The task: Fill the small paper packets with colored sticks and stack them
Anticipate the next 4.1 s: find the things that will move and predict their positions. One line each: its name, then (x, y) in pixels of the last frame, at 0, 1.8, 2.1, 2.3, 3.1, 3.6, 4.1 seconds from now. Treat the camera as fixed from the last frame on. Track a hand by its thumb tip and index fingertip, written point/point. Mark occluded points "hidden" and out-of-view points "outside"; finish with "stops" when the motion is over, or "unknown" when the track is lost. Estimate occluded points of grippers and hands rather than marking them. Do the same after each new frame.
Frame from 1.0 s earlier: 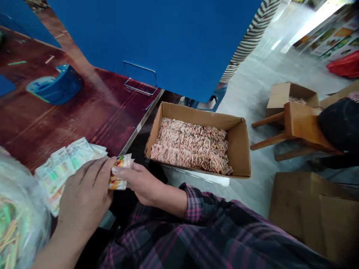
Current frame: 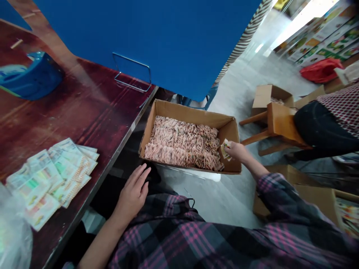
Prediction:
large bunch of filled paper packets: (55, 178) (55, 178) (55, 178) (55, 178) (57, 186) (64, 181) (55, 185)
left hand: (146, 182)/(151, 167) (134, 185)/(140, 175) (131, 193)/(139, 180) (129, 197)/(137, 184) (18, 224)/(27, 209) (53, 206)/(58, 199) (57, 204)/(65, 198)
right hand: (226, 148)/(225, 148) (210, 168)/(210, 163) unknown

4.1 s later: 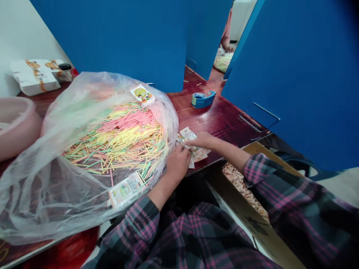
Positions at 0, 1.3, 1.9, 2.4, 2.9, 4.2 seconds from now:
large bunch of filled paper packets: (192, 145) (207, 135) (207, 140) (209, 134) stops
left hand: (189, 154)/(189, 154) (210, 137)/(200, 124) (210, 146)/(202, 127) (208, 148)/(201, 126) (206, 140)/(201, 129) (203, 139)/(201, 131)
right hand: (184, 144)/(191, 140) (206, 136)/(206, 131) (206, 141)/(206, 129) (210, 137)/(210, 124) (210, 136)/(207, 124) (214, 134)/(212, 129)

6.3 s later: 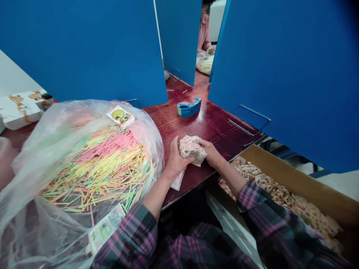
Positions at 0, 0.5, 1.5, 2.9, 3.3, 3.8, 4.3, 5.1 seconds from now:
large bunch of filled paper packets: (192, 149) (191, 148) (184, 142) (176, 138) (172, 137) (172, 138) (185, 150) (183, 147)
few filled paper packets: (178, 179) (178, 179) (178, 179) (178, 179) (173, 172) (178, 165) (184, 137) hidden
left hand: (195, 158)/(182, 139) (197, 156)/(187, 141) (188, 150)/(185, 138) (182, 144)/(177, 132) (178, 144)/(171, 134) (179, 144)/(172, 133) (191, 161)/(187, 145) (190, 159)/(177, 135)
right hand: (191, 145)/(188, 142) (191, 158)/(187, 141) (190, 147)/(192, 138) (194, 136)/(189, 133) (176, 169)/(175, 159) (186, 158)/(190, 157) (191, 133)/(187, 133) (182, 158)/(181, 140)

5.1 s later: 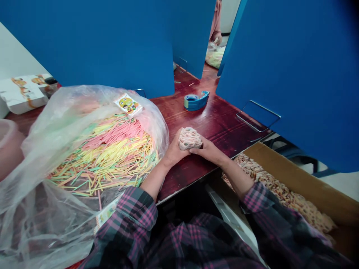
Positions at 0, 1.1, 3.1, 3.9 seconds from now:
large bunch of filled paper packets: (190, 139) (184, 138) (226, 155) (231, 170)
left hand: (196, 151)/(183, 127) (192, 150)/(189, 140) (214, 170)/(205, 138) (187, 183)/(191, 172)
right hand: (188, 149)/(187, 132) (182, 149)/(188, 130) (223, 167)/(223, 143) (235, 175)/(231, 165)

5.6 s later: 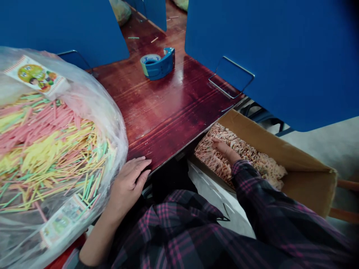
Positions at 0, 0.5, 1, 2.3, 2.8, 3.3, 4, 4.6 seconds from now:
left hand: (147, 172)/(151, 163) (139, 177)/(146, 170) (51, 230)/(59, 223) (65, 221)/(77, 217) (61, 225)/(73, 222) (62, 224)/(71, 223) (56, 216)/(65, 207) (60, 217)/(69, 215)

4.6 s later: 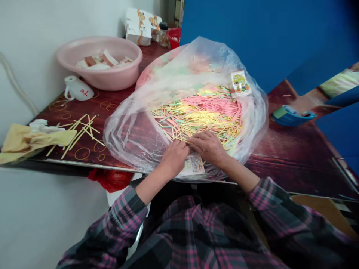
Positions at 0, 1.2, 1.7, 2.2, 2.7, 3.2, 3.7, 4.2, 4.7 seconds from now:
left hand: (184, 153)/(186, 155) (190, 151)/(188, 156) (196, 159)/(192, 160) (195, 160)/(191, 162) (185, 156)/(184, 159) (171, 150)/(176, 146) (167, 151)/(169, 151) (164, 144)/(168, 142) (165, 148)/(166, 148)
right hand: (191, 144)/(187, 141) (213, 143)/(206, 144) (213, 146)/(210, 148) (214, 155)/(216, 158) (185, 145)/(185, 146) (185, 145)/(182, 147) (171, 144)/(171, 142) (176, 137)/(172, 136) (173, 145)/(172, 145)

